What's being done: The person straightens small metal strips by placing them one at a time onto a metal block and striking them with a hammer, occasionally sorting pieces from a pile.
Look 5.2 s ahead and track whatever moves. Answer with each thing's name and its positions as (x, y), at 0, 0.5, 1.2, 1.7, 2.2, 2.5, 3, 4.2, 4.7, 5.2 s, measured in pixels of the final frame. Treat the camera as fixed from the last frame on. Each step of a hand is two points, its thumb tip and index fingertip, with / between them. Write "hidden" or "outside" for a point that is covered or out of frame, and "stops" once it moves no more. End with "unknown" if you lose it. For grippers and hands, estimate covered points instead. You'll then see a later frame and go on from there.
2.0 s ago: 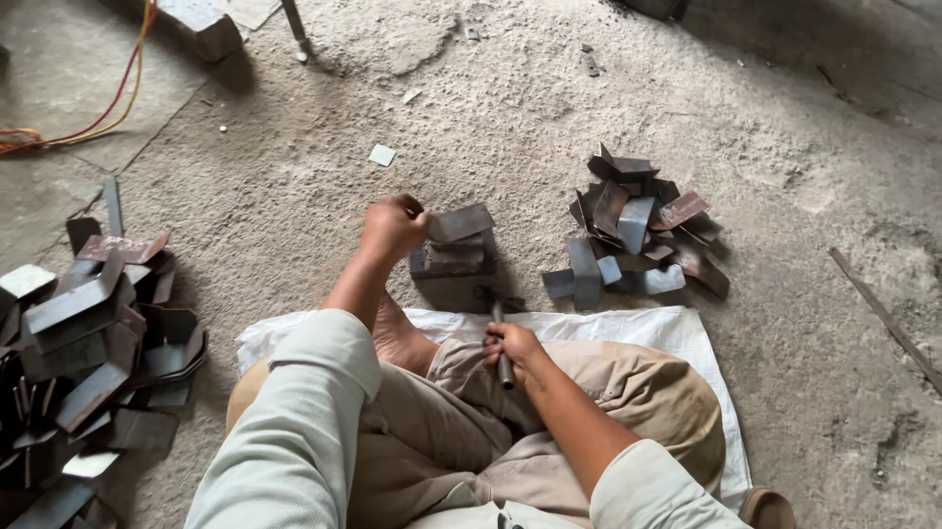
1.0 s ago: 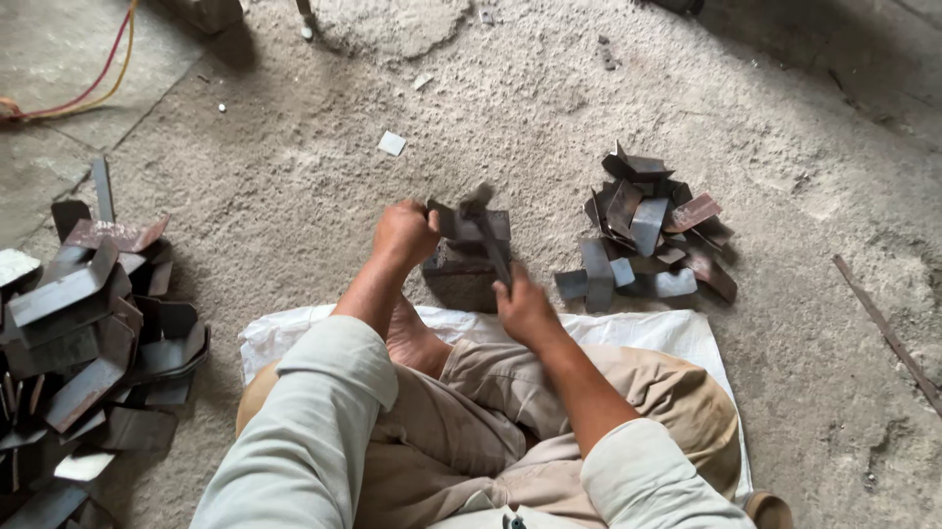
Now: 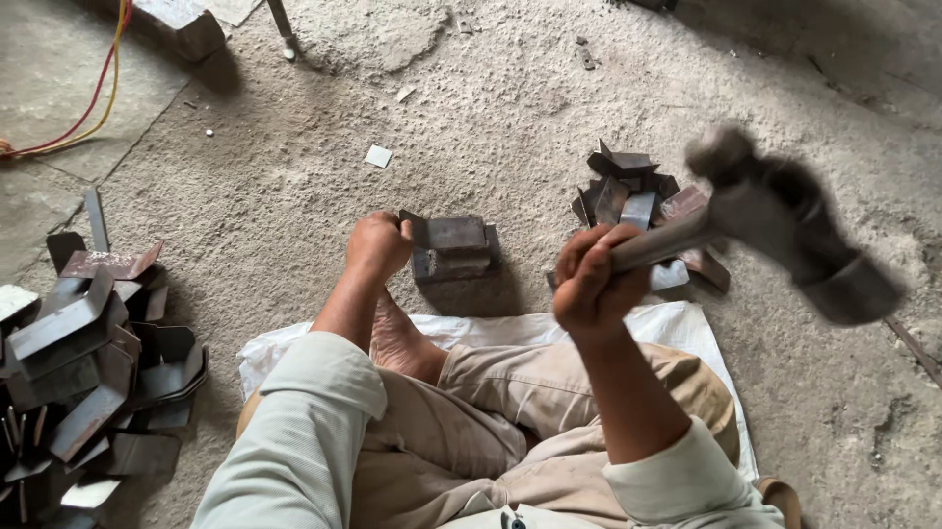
ball-peen hammer: (706, 228) (629, 172) (606, 197) (513, 248) (488, 319) (513, 344) (511, 319) (493, 330) (533, 265) (808, 360)
bent gray metal strip: (443, 231) (440, 228) (437, 225) (427, 224) (618, 194) stops
bent dark steel strip: hidden hidden hidden hidden hidden hidden (98, 384) (394, 222) (443, 230) (446, 228)
left hand: (407, 221)/(398, 228) (406, 223)/(395, 229) (403, 218)/(393, 227) (390, 210)/(387, 226) (448, 254)/(442, 224) (305, 291)/(293, 274) (124, 382)/(99, 371) (354, 192)/(344, 202) (410, 220)/(404, 235) (414, 223)/(406, 235)
right hand: (576, 256)/(579, 253) (583, 236)/(583, 238) (563, 249)/(566, 251) (509, 290)/(514, 300) (479, 332)/(492, 344) (494, 335)/(509, 350) (508, 318)/(513, 334) (488, 335)/(495, 348) (523, 303)/(524, 314) (655, 312)/(658, 279)

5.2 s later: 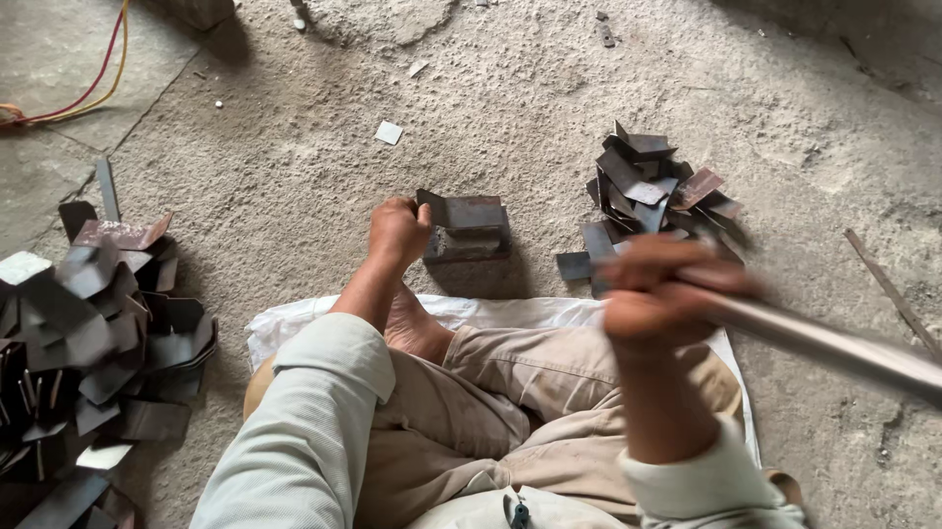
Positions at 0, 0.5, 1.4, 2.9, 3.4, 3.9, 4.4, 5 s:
ball-peen hammer: (824, 345) (799, 151) (541, 226) (487, 313) (520, 325) (517, 316) (510, 325) (542, 244)
bent dark steel strip: (459, 212) (458, 210) (454, 209) hidden (658, 225) stops
bent steel strip with pale end: hidden (83, 314) (83, 314) (83, 314) (83, 314) (67, 311) (115, 239) (453, 210)
left hand: (428, 205)/(420, 217) (424, 206)/(417, 216) (421, 205)/(413, 213) (488, 245)/(494, 214) (314, 271)/(301, 259) (58, 337)/(50, 358) (107, 257)/(125, 276) (425, 200)/(412, 205)
right hand: (669, 295)/(674, 262) (657, 202)/(658, 195) (550, 248)/(549, 244) (489, 340)/(492, 351) (518, 336)/(530, 350) (522, 323)/(523, 336) (519, 324)/(517, 344) (547, 300)/(540, 311)

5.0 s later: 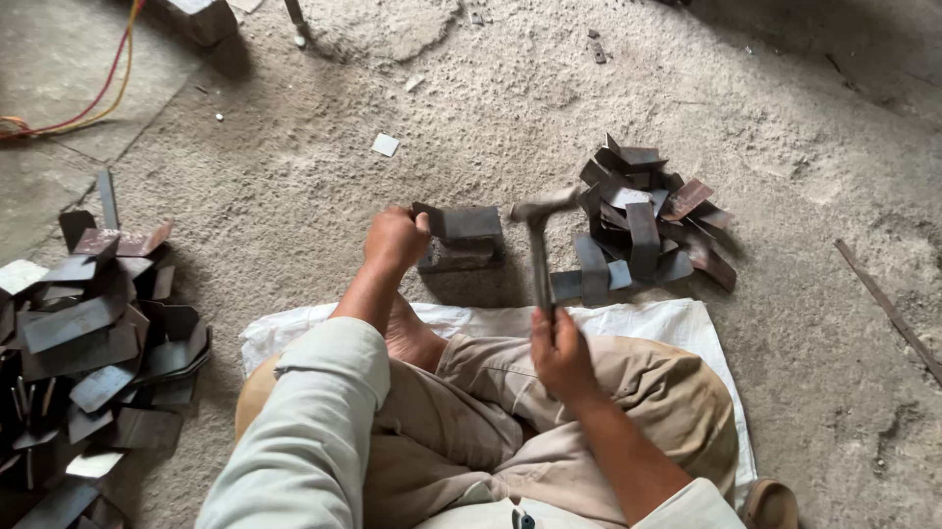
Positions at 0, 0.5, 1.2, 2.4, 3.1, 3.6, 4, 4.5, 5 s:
ball-peen hammer: (540, 257) (618, 248) (511, 246) (587, 247) (522, 254) (606, 211) (543, 237) (496, 320) (502, 344)
bent steel strip with pale end: (456, 222) (458, 225) (457, 225) (461, 221) (458, 227) (456, 222) (448, 227) (560, 182) (610, 213)
left hand: (426, 213)/(412, 217) (426, 216)/(417, 223) (426, 216)/(412, 222) (426, 216)/(413, 222) (424, 217)/(410, 222) (423, 214)/(408, 219) (412, 215)/(409, 227) (498, 226)/(498, 236) (401, 252)/(391, 228)
right hand: (545, 313)/(537, 323) (561, 271)/(565, 265) (517, 272)/(521, 285) (546, 278)/(550, 272) (528, 276)/(538, 272) (570, 261)/(575, 260) (534, 287)/(538, 295) (491, 346)/(499, 360) (497, 349)/(511, 367)

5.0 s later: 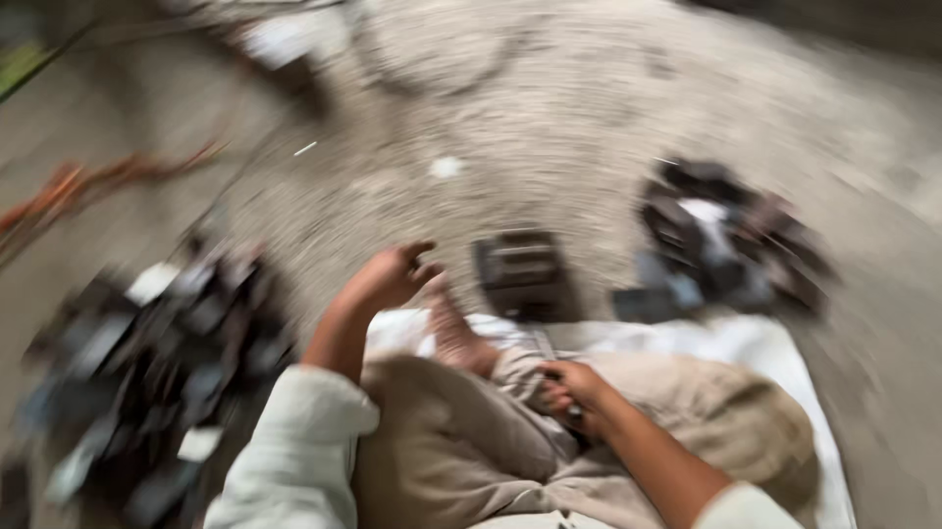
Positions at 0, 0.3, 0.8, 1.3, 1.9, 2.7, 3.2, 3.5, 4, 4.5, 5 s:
ball-peen hammer: (548, 356) (550, 337) (545, 329) (548, 337) (533, 327) (647, 266) (902, 285) (529, 242) (614, 255) (910, 293) (695, 150)
bent blue-gray metal strip: hidden hidden (183, 397) (207, 397) (472, 239) (493, 239) stops
left hand: (437, 269)/(429, 247) (279, 322)/(270, 326) (231, 366)/(206, 398) (224, 378)/(243, 378) (437, 237)/(431, 246) (461, 234)/(457, 243) (457, 233)/(447, 242) stops
right hand: (543, 360)/(558, 379) (555, 350)/(560, 362) (553, 342)/(553, 357) (556, 348)/(558, 362) (541, 354)/(536, 370) (581, 295)/(583, 286) (681, 265)/(675, 264) (541, 277)/(547, 279) (582, 279)/(587, 284) (707, 266)/(713, 259) (640, 247)/(642, 249)

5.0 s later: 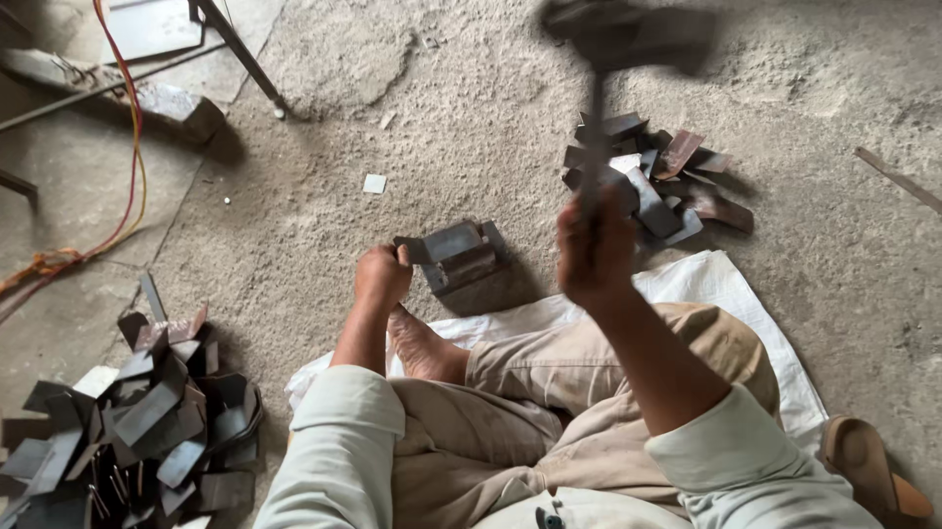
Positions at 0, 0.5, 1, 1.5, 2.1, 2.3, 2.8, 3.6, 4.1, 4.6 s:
ball-peen hammer: (596, 125) (515, 198) (502, 249) (529, 311) (520, 298) (532, 237) (498, 240) (516, 314) (527, 308) (524, 320)
bent blue-gray metal strip: (439, 244) (436, 237) (434, 245) (419, 240) (413, 246) (421, 250) (420, 245) (602, 158) stops
bent rusty brown metal strip: hidden hidden hidden (169, 377) (169, 377) (169, 377) (169, 377) (169, 377) (169, 377) (171, 354)
left hand: (405, 247)/(399, 258) (405, 244)/(397, 254) (402, 250)/(396, 260) (386, 252)/(386, 268) (387, 254)/(385, 267) (392, 254)/(386, 263) (391, 253)/(386, 262) (409, 292)/(398, 263) (215, 410)/(203, 414) (185, 356)/(188, 357)
right hand: (570, 224)/(573, 225) (533, 259)/(541, 260) (523, 278)/(532, 272) (532, 336)/(539, 351) (521, 330)/(525, 343) (542, 296)/(546, 295) (516, 283)/(529, 279) (513, 325)/(516, 337) (520, 302)/(518, 318) (520, 317)/(519, 330)

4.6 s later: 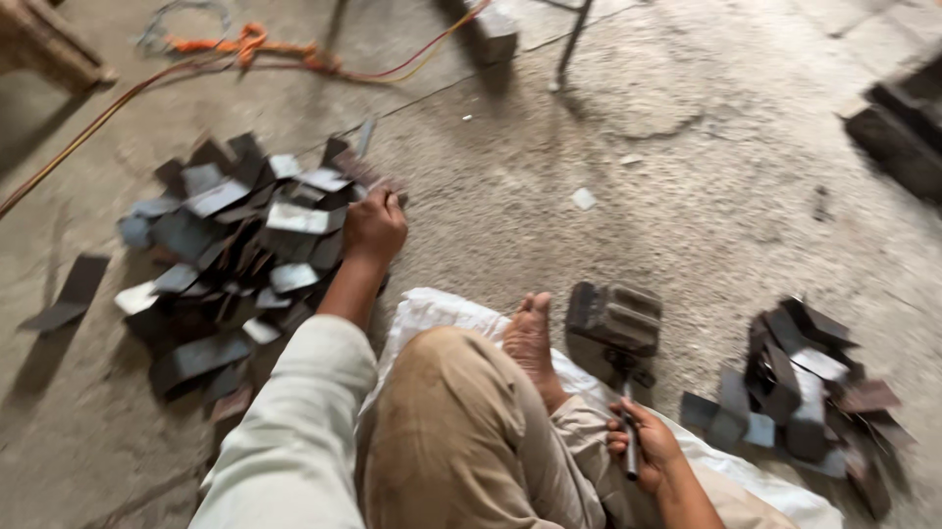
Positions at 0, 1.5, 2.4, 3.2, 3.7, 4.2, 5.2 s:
ball-peen hammer: (629, 404) (642, 312) outside outside outside (807, 285) (732, 330)
bent rusty brown metal strip: (368, 179) (613, 283) (606, 283) (601, 280) (603, 280) (602, 275) (599, 271)
left hand: (402, 197)/(399, 199) (600, 266)/(582, 268) (595, 267)/(578, 265) (593, 263)/(574, 259) stops
right hand: (628, 399)/(615, 407) (650, 336)/(646, 342) (856, 360)/(858, 347) (922, 417)/(908, 401) (919, 385)/(905, 378) (761, 341)/(757, 347) (706, 350)/(711, 348)

